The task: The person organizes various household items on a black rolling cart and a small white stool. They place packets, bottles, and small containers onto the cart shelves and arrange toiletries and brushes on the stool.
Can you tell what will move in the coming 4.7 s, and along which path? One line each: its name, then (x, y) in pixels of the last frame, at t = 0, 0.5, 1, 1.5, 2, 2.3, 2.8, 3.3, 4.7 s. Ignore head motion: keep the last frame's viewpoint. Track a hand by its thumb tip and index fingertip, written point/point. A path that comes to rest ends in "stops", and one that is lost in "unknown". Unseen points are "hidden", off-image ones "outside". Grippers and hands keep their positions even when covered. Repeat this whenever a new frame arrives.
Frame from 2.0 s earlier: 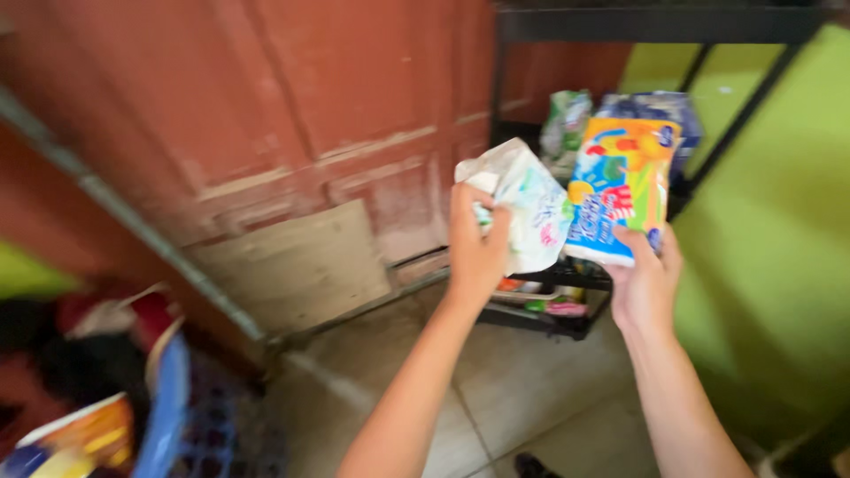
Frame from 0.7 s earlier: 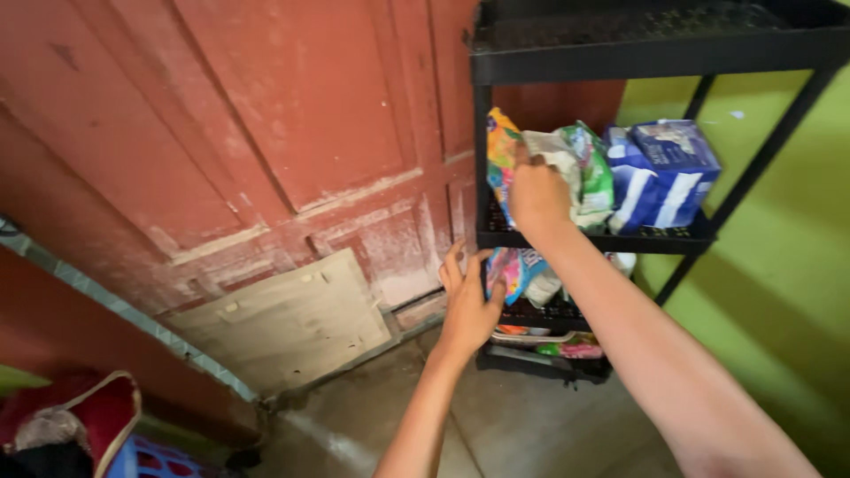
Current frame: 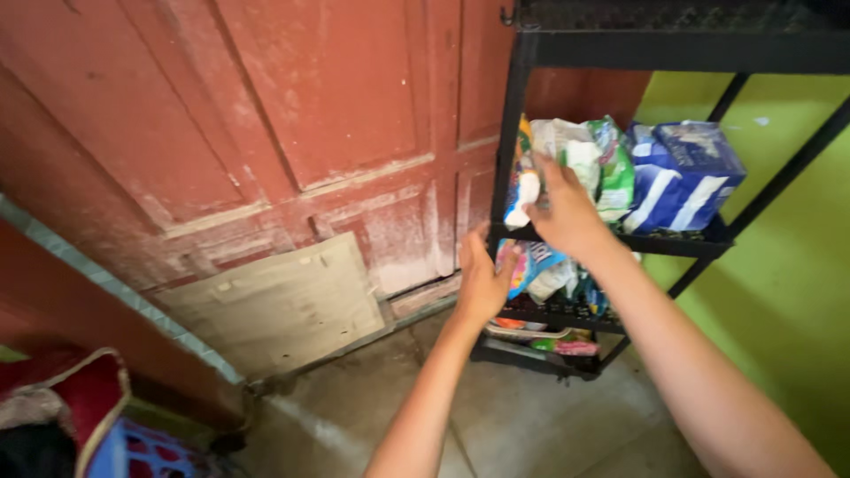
colorful orange tissue pack: (523, 175) (513, 170) (497, 314) stops
black rolling cart: (614, 232) (614, 232) (589, 235) (586, 230) (567, 335) stops
cream bottle with blue cap: outside outside outside outside outside outside outside (130, 397) (618, 333)
orange sachet: outside outside outside outside outside (36, 477) (30, 415) outside (549, 468)
white Glade blister card: outside outside outside outside outside (0, 469) (9, 407) outside (542, 475)
left hand: (515, 251)/(491, 223) (510, 227)/(496, 217) (506, 224)/(483, 209) (506, 220)/(463, 210) (384, 291)/(351, 269) (3, 352)/outside (15, 434)/(4, 429) outside (535, 464)/(539, 454)
right hand: (528, 210)/(536, 153) (525, 224)/(526, 209) (587, 265)/(592, 238) (624, 271)/(655, 224) (467, 306)/(496, 261) (87, 354)/(85, 339) outside/(54, 404) (154, 381)/(204, 312) (610, 342)/(640, 320)

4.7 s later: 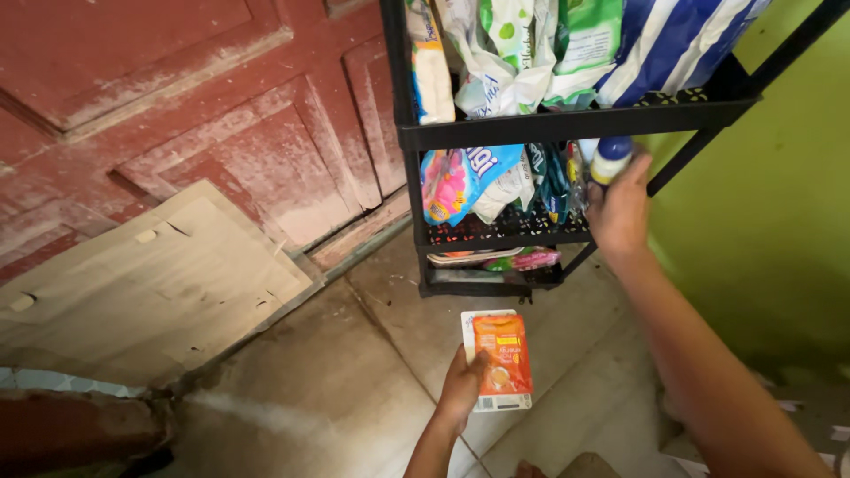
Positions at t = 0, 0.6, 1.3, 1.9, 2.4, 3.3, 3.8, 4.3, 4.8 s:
cream bottle with blue cap: (608, 166) (645, 244) (744, 222) (768, 207) (774, 162) hidden hidden hidden (491, 243)
orange sachet: (502, 353) (508, 359) (516, 382) (516, 382) (516, 382) (516, 382) (516, 382) (516, 382) (498, 415)
white Glade blister card: (493, 362) (498, 352) (507, 379) (507, 379) (507, 379) (507, 379) (507, 379) (507, 379) (486, 416)
left hand: (484, 351)/(490, 341) (491, 357)/(484, 349) (620, 213)/(623, 158) (611, 218)/(594, 177) (625, 158)/(615, 136) (578, 202)/(576, 174) (567, 270)/(562, 243) (461, 398)/(460, 388) (483, 426)/(469, 421)
right hand: (594, 185)/(642, 142) (620, 253)/(674, 232) (700, 226)/(770, 218) (712, 208)/(784, 196) (686, 159)/(746, 130) (620, 160)/(621, 139) (566, 262)/(590, 232) (540, 259)/(559, 220) (502, 425)/(508, 432)

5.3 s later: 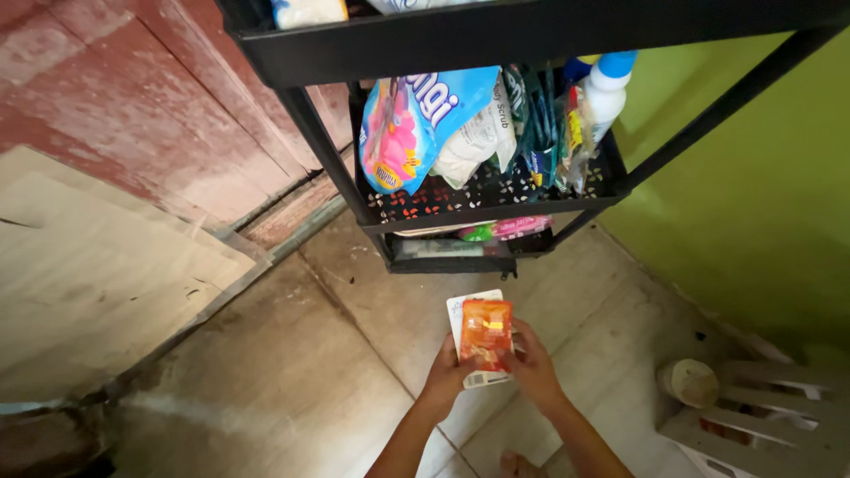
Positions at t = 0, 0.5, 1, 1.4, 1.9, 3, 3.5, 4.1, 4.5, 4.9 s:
orange sachet: (486, 333) (532, 304) (567, 229) (501, 227) (550, 259) hidden hidden hidden hidden hidden
white Glade blister card: (478, 340) (502, 321) (494, 324) (481, 328) (467, 338) (470, 333) (675, 216) (533, 217) (586, 254) (561, 232)
left hand: (479, 358)/(474, 334) (482, 329)/(490, 312) (471, 335)/(478, 315) (462, 338)/(468, 323) (450, 346)/(458, 333) (458, 350)/(462, 334) (459, 356)/(470, 352) (455, 351)/(467, 347) stops
right hand: (500, 348)/(506, 318) (531, 308)/(535, 292) (586, 233)/(593, 220) (542, 235)/(535, 218) (558, 266)/(556, 262) (503, 355)/(499, 352) (662, 287)/(665, 287) (570, 266)/(581, 267) (599, 290)/(607, 300) (578, 234)/(584, 233)

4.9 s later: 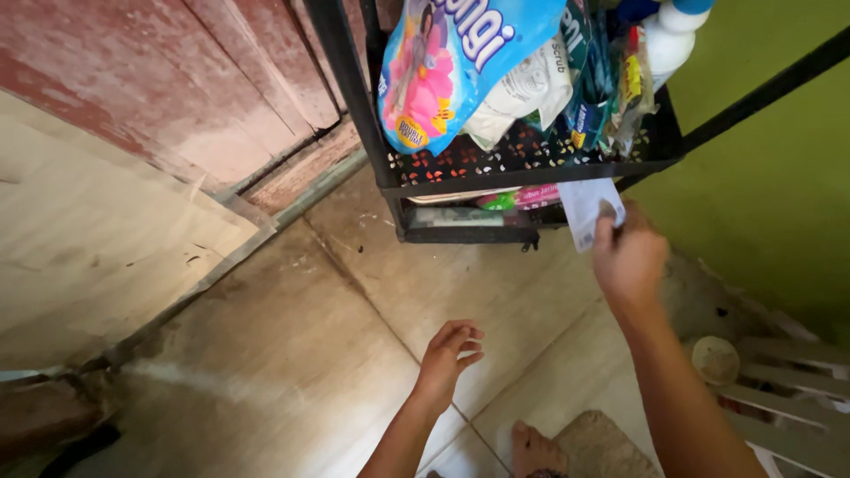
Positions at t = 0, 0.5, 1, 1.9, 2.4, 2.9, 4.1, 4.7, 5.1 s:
black rolling cart: (525, 93) (525, 93) (525, 93) (525, 93) (525, 93) (525, 93) (525, 93) (525, 93) outside
white Glade blister card: (590, 210) (605, 208) (521, 217) (480, 236) hidden hidden hidden hidden hidden
left hand: (464, 328)/(474, 324) (465, 328)/(475, 323) (464, 335)/(474, 331) (455, 348)/(464, 343) outside/(42, 326) unknown
right hand: (608, 213)/(613, 212) (632, 240)/(638, 229) (565, 225)/(552, 212) (545, 238)/(549, 228) (165, 373)/(161, 294) unknown

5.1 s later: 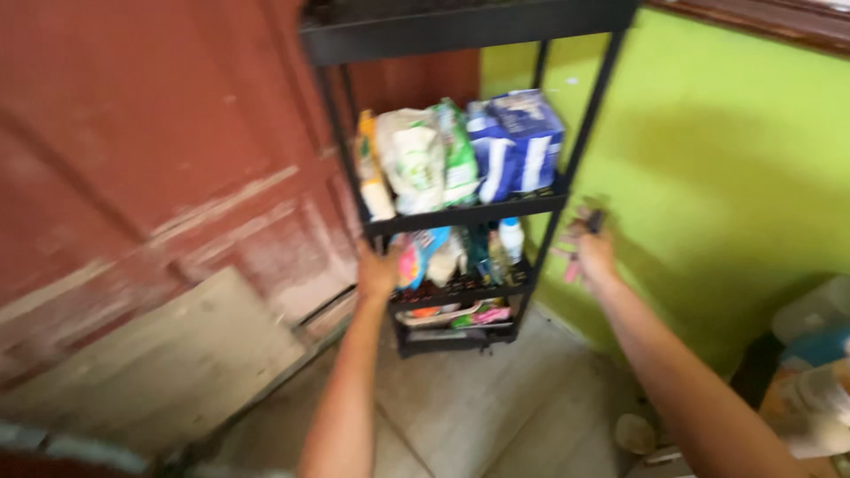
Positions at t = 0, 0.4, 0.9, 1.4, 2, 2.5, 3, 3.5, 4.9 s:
black rolling cart: (465, 212) (443, 218) (449, 229) (464, 231) (471, 237) (510, 201) (503, 24) stops
pink lip gloss with black cap: (584, 246) (555, 231) (551, 240) (552, 256) (556, 274) (619, 217) (746, 103) (502, 167) (721, 165)
small round white jar: hidden hidden hidden hidden hidden hidden (299, 166) (357, 134) (636, 167)
left hand: (402, 235)/(362, 232) (395, 238)/(375, 250) (396, 252)/(376, 262) (399, 264)/(382, 274) (391, 282)/(379, 300) (386, 295)/(376, 305) (309, 117)/(303, 120) (371, 84)/(335, 62) (647, 137)/(632, 118)
right hand: (576, 227)/(580, 211) (557, 230)/(567, 227) (556, 245)/(565, 231) (556, 254)/(564, 242) (551, 269)/(560, 264) (600, 245)/(606, 239) (707, 18)/(714, 28) (471, 92)/(483, 82) (762, 57)/(741, 75)

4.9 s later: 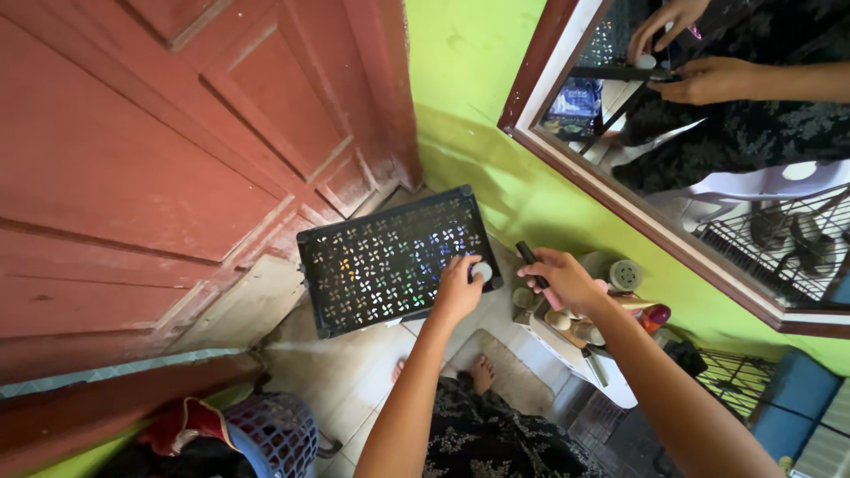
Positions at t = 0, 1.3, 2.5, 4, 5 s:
black rolling cart: (396, 262) (395, 263) (416, 265) stops
pink lip gloss with black cap: (533, 266) hidden (493, 268) hidden hidden
small round white jar: (481, 272) hidden (496, 286) (496, 286) hidden
blue bottle with pink cap: (603, 285) (603, 285) (603, 285) (384, 271) (321, 272)
cream tube with magenta cap: (608, 297) (608, 297) (667, 318) (403, 231) (308, 242)
left hand: (479, 276)/(477, 259) (385, 281)/(389, 273) (618, 333)/(620, 327) (393, 282)/(368, 248) (322, 284)/(297, 259)
right hand: (528, 270)/(522, 268) (467, 238)/(473, 226) (676, 340)/(689, 321) (440, 233)/(431, 217) (381, 258)/(377, 230)

